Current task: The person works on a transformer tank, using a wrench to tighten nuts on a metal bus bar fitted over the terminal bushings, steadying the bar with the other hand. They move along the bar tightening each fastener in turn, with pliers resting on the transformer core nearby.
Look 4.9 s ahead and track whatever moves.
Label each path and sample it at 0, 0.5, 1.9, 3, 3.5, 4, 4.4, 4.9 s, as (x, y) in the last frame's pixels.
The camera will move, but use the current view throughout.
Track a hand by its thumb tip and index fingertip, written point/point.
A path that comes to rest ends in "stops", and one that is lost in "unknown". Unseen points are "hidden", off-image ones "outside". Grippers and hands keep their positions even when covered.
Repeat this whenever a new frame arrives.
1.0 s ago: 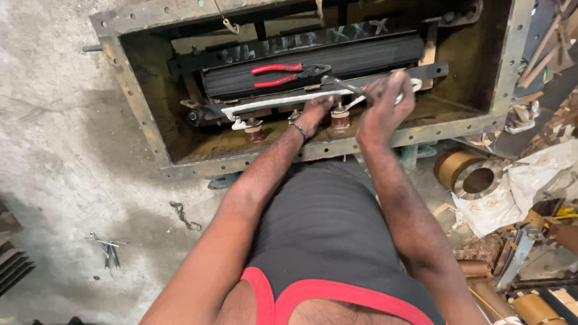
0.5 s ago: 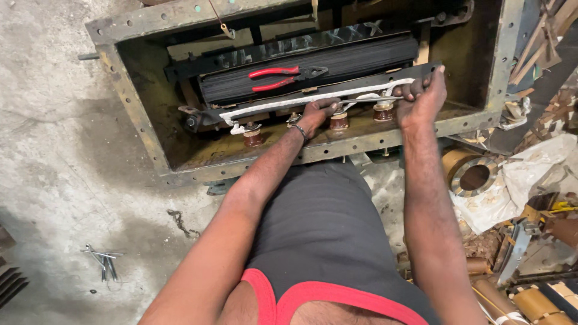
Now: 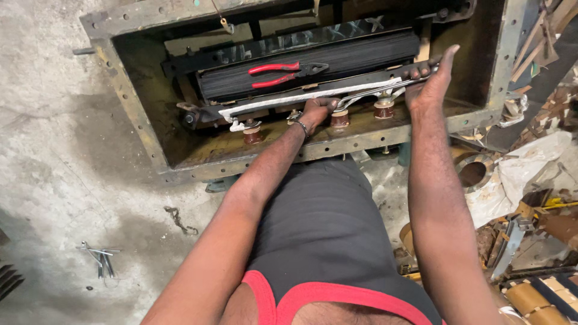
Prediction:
long steel ring wrench: (388, 88) (385, 96) (381, 90) (356, 114) (325, 112) (384, 91) (386, 96) (382, 93)
right hand: (463, 41)/(435, 53) (467, 67)/(439, 73) (456, 41)/(427, 54) (383, 101)/(366, 113) (319, 104)/(316, 114) (440, 56)/(420, 75) (445, 63)/(426, 80) (450, 57)/(432, 78)

